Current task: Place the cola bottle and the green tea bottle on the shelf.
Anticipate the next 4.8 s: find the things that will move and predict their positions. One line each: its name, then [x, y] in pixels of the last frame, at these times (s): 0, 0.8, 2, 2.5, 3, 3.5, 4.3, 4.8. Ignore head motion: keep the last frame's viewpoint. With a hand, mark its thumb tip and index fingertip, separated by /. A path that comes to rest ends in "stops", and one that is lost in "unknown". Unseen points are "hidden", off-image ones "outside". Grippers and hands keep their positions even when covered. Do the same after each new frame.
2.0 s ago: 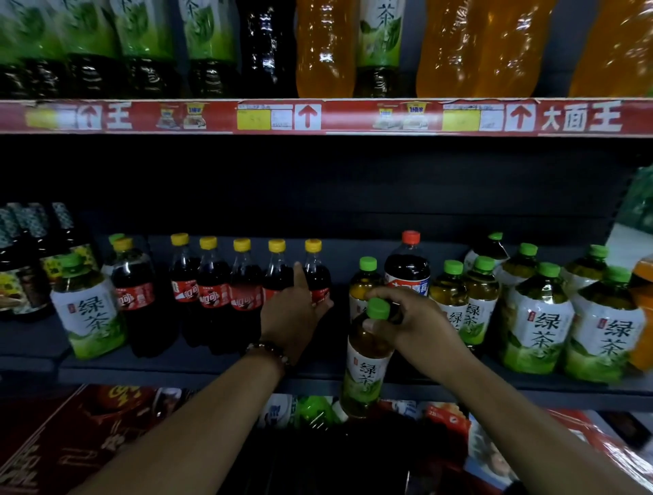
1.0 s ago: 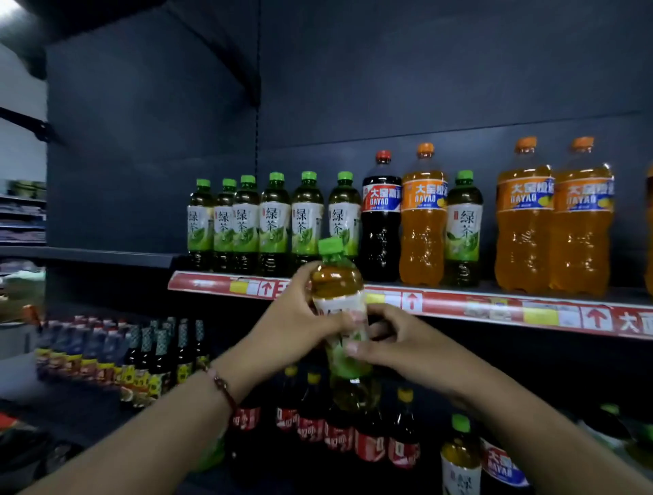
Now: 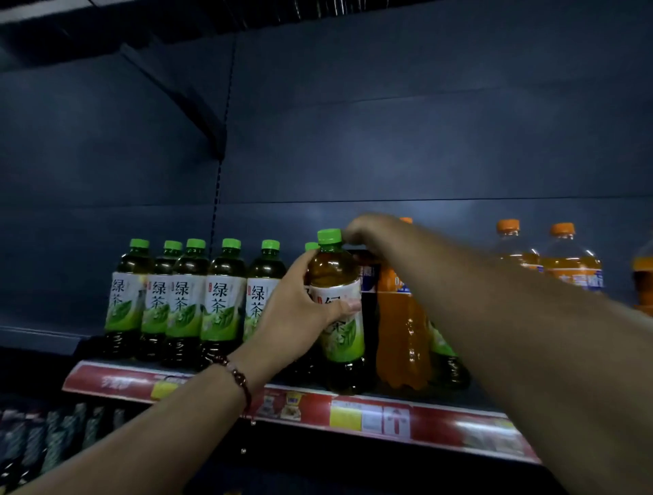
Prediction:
slim green tea bottle: [337, 311] [341, 318] [346, 302] [343, 307] stops
red-capped cola bottle: [365, 301] [367, 275] [449, 358] outside outside outside outside outside
left hand: [361, 304]/[339, 256] [367, 313]/[341, 253] [340, 341]/[351, 281] outside/[386, 477] outside outside outside outside
right hand: [343, 238]/[349, 245] [331, 219]/[344, 210] [493, 390]/[491, 310] outside/[449, 431] outside outside outside outside

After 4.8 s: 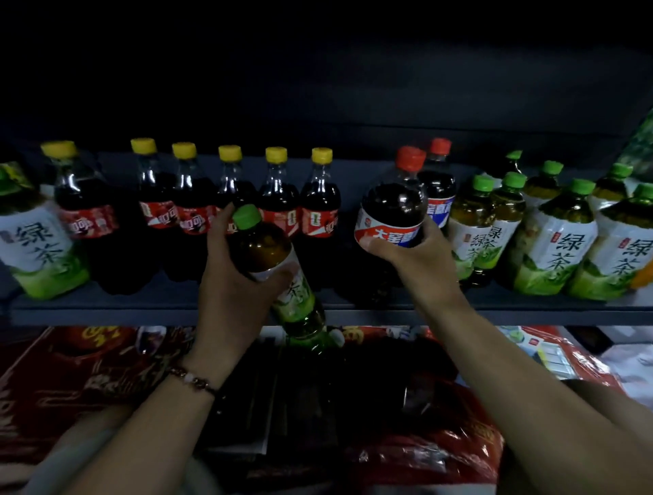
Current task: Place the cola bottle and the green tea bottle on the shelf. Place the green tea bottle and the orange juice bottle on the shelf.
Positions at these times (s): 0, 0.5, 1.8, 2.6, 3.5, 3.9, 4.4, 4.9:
red-capped cola bottle: [389, 230] [370, 220] [373, 203] stops
slim green tea bottle: [276, 274] [269, 282] outside outside outside outside stops
orange drink bottle: outside outside outside outside outside outside [562, 172] [524, 276]
right hand: [364, 244]/[388, 213] [354, 234]/[382, 205] outside outside unknown

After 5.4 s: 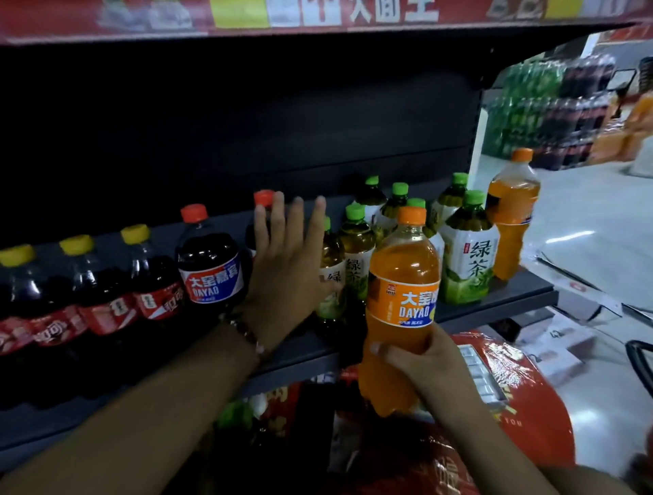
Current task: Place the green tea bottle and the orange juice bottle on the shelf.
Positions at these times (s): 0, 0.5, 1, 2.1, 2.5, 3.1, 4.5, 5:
orange drink bottle: [400, 311] [394, 306] [343, 270] [316, 234] stops
slim green tea bottle: [330, 281] [334, 284] [253, 322] [203, 297] outside outside outside outside
left hand: [342, 284]/[314, 200] [353, 293]/[324, 230] [276, 326]/[215, 254] [204, 280]/[97, 175] unknown
right hand: [374, 354]/[386, 321] [364, 345]/[386, 316] [325, 312]/[343, 287] [219, 365]/[232, 311] outside/[34, 1] outside [373, 239]/[362, 187] [354, 229]/[354, 214]

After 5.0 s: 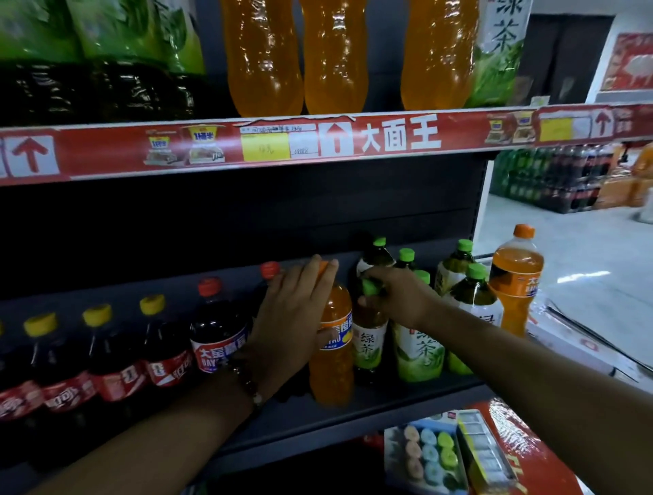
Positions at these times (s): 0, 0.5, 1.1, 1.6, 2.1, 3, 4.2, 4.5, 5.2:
slim green tea bottle: [369, 332] [392, 378] [212, 394] outside outside outside [204, 11] stops
orange drink bottle: [263, 56] [263, 56] [263, 56] [263, 56] [263, 56] [284, 16] outside outside [408, 355]
left hand: [331, 341]/[326, 263] [364, 353]/[355, 286] [300, 327]/[275, 259] outside outside [210, 3]/outside [315, 29]/outside [350, 58]/outside [456, 388]/[416, 335]
right hand: [360, 302]/[360, 285] [380, 315]/[373, 287] [260, 317]/[269, 242] [62, 137]/[82, 56] [143, 26]/outside outside unknown

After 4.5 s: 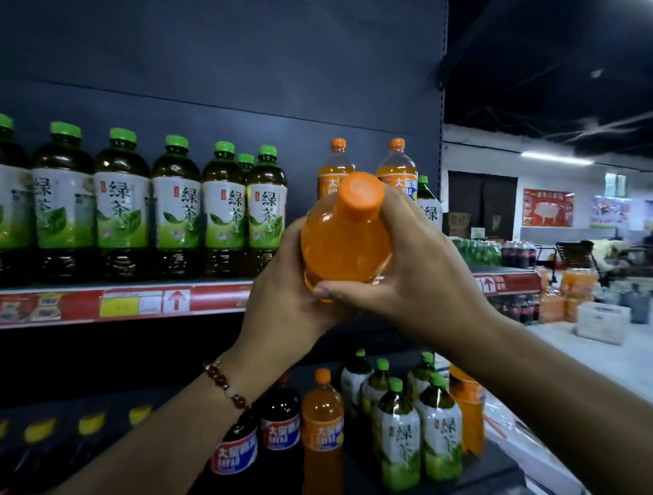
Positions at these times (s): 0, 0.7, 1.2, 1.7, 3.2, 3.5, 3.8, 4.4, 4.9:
orange drink bottle: [347, 237] [394, 451] [441, 477] [462, 470] [357, 423] [356, 422] [373, 400] stops
wide green tea bottle: [397, 437] [397, 437] [397, 437] [398, 429] [295, 485] [293, 482] [297, 487] [324, 405] [340, 216]
left hand: [369, 301]/[321, 216] [422, 458]/[395, 426] [401, 461]/[377, 426] [409, 445]/[376, 411] outside/[287, 462] outside/[287, 462] outside/[292, 464] [331, 405]/[327, 388] [356, 224]/[335, 196]
right hand: [311, 293]/[342, 182] outside/[399, 467] outside/[432, 486] outside/[457, 481] [343, 456]/[358, 429] [343, 452]/[357, 429] [342, 469]/[345, 451] [335, 446]/[341, 384] [345, 263]/[358, 221]

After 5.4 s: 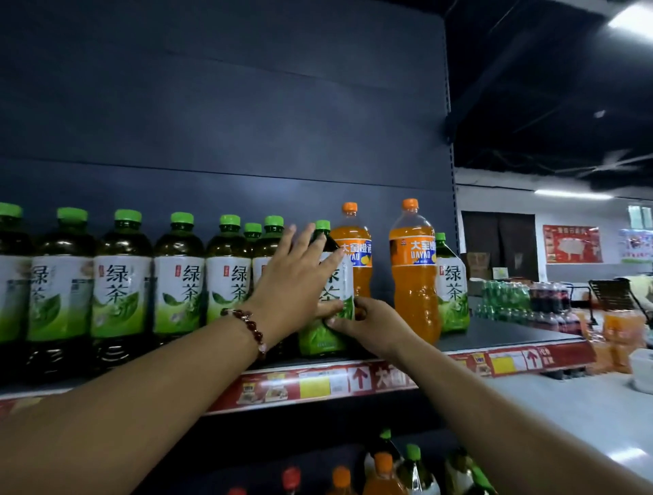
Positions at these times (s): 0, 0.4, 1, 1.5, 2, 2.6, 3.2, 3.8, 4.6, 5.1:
wide green tea bottle: [325, 291] [315, 289] [309, 299] stops
wide green tea bottle: outside outside outside outside outside outside outside [417, 468] [339, 283] [325, 291]
left hand: [350, 298]/[345, 238] [334, 298]/[332, 246] [358, 394]/[354, 346] outside/[401, 438] outside/[393, 437] outside/[390, 434] outside/[427, 485] [437, 492]/[391, 417] [342, 303]/[318, 221] [334, 299]/[328, 238]
right hand: [326, 320]/[332, 308] [324, 325]/[323, 311] [365, 391]/[358, 343] outside/[428, 464] outside/[478, 450] outside/[477, 493] outside outside/[418, 487] [327, 330]/[337, 294] [315, 321]/[326, 307]

